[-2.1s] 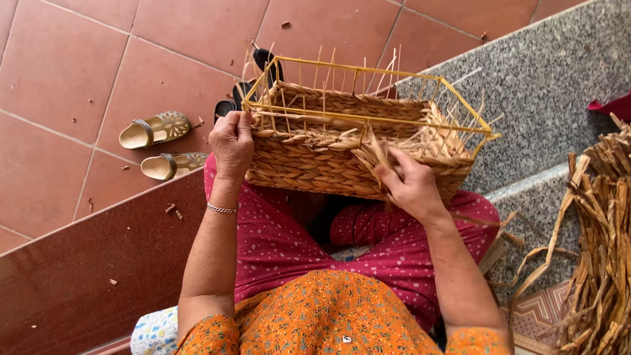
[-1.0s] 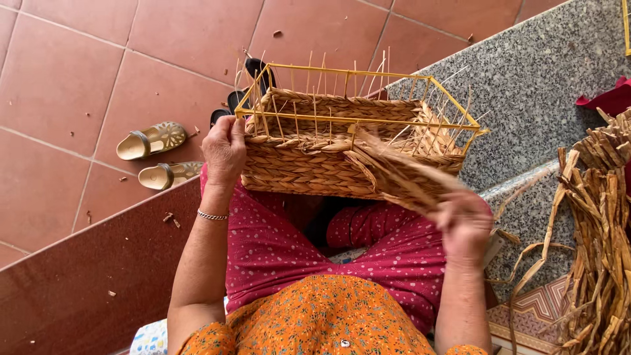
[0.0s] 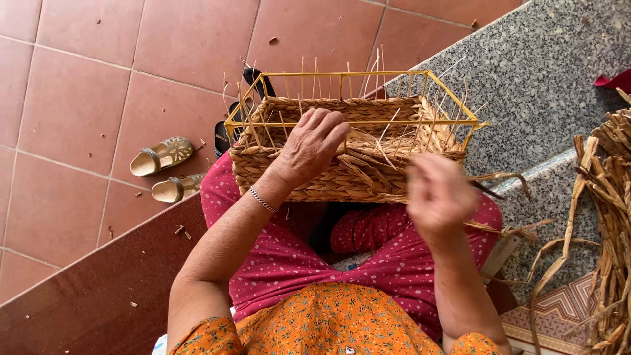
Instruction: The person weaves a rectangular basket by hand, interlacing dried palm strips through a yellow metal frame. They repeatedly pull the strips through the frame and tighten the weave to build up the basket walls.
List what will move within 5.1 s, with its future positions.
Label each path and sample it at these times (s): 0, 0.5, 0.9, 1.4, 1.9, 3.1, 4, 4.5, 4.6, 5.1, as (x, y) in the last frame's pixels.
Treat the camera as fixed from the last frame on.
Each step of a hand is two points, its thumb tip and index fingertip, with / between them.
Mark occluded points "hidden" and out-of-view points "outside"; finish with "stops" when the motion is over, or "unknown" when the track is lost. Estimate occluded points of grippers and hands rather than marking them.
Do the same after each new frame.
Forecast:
bunch of dried weaving strips: (409, 173) (410, 174) (388, 169) (404, 174) (411, 172) (428, 192) (420, 165) (435, 178) (439, 179) (436, 174)
short dried strip offcut: hidden hidden (385, 132) (537, 67) (486, 106) stops
left hand: (338, 136)/(346, 126) (331, 123)/(334, 115) (333, 137)/(341, 124) (337, 133)/(342, 129) (336, 115)/(341, 103) (374, 153)/(372, 150) (363, 176)/(361, 161) (370, 169)/(365, 152) (372, 165)/(368, 150) (348, 152)/(348, 149)
right hand: (415, 162)/(416, 160) (352, 142)/(354, 141) (410, 144)/(401, 158) (559, 100)/(583, 89) (366, 187)/(379, 168) (378, 186)/(378, 169) (383, 155)/(386, 150) (374, 159)/(384, 155) (377, 157)/(385, 151) (367, 151)/(387, 158)

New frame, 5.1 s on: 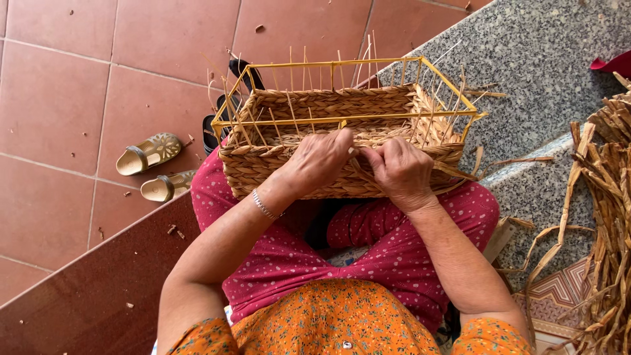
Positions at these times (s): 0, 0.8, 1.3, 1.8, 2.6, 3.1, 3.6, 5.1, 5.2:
bunch of dried weaving strips: (434, 168) (407, 163) (411, 162) (419, 154) (425, 149) (425, 149) (424, 153) (426, 154) (428, 158)
left hand: (343, 147)/(344, 144) (350, 135)/(348, 131) (361, 135)/(355, 121) (359, 152)/(381, 133) (364, 163)/(366, 156) (381, 136)/(380, 107) (378, 139)/(383, 133) (386, 159)/(388, 152) (383, 156)/(385, 152)
right hand: (363, 146)/(383, 152) (381, 166)/(388, 170) (391, 185)/(397, 164) (414, 157)/(426, 153) (385, 137)/(406, 141) (425, 153)/(446, 149) (383, 175)/(399, 160) (402, 142)/(413, 144) (399, 142)/(412, 147)

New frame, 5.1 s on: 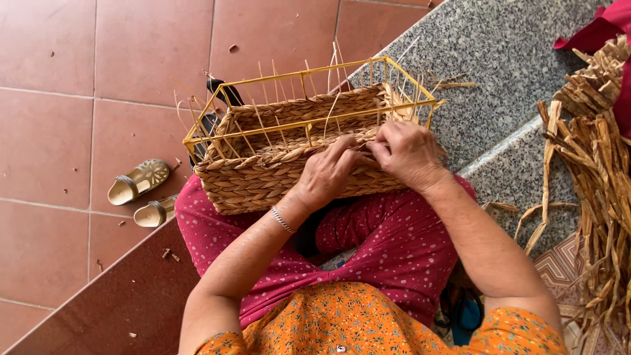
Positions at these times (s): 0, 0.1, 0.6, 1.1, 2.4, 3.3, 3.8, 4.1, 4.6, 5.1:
woven basket with yellow metal frame: (312, 141) (311, 143) (310, 141) (305, 138) (310, 135) (307, 134) stops
bunch of dried weaving strips: (394, 151) (397, 154) (402, 157) (398, 155) (405, 150) (402, 146) (414, 144) (407, 150) (411, 151) (404, 145)
long dried palm strip: hidden hidden hidden (561, 151) (458, 153) (464, 146) (478, 150) hidden hidden hidden
left hand: (356, 162)/(356, 155) (352, 160)/(353, 156) (361, 139)/(358, 124) (352, 143)/(350, 141) (346, 157)/(351, 150) (350, 136)/(357, 122) (364, 154)/(378, 126) (374, 139)/(374, 127) (366, 156)/(368, 149) (375, 127)/(365, 110)
right hand: (371, 143)/(382, 142) (369, 143)/(381, 146) (449, 154)/(457, 156) (526, 153)/(532, 155) (371, 146)/(393, 141) (378, 161)/(385, 153) (396, 146)/(398, 142) (412, 112)/(413, 109) (372, 130)/(396, 128) (410, 134)/(430, 132)

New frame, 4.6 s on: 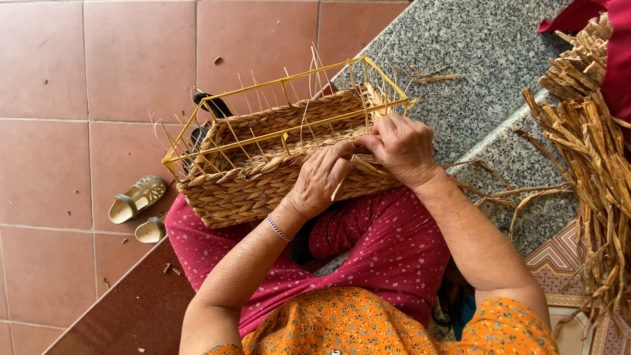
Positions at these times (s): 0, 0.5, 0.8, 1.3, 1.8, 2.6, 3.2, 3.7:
bunch of dried weaving strips: (394, 158) (389, 152) (385, 150) (388, 153) (395, 144) (405, 143) (395, 148) (401, 143)
left hand: (349, 166)/(350, 159) (360, 135)/(347, 119) (354, 136)/(326, 106) (355, 132)/(344, 102) (358, 159)/(367, 132) (351, 165)/(355, 160) (364, 134)/(353, 121) (358, 134)/(358, 130)
right hand: (354, 139)/(379, 135) (393, 140)/(413, 137) (388, 164)/(393, 153) (393, 167)/(395, 154) (385, 138)/(393, 132) (360, 139)/(376, 134) (391, 157)/(404, 148) (388, 162)/(389, 155)

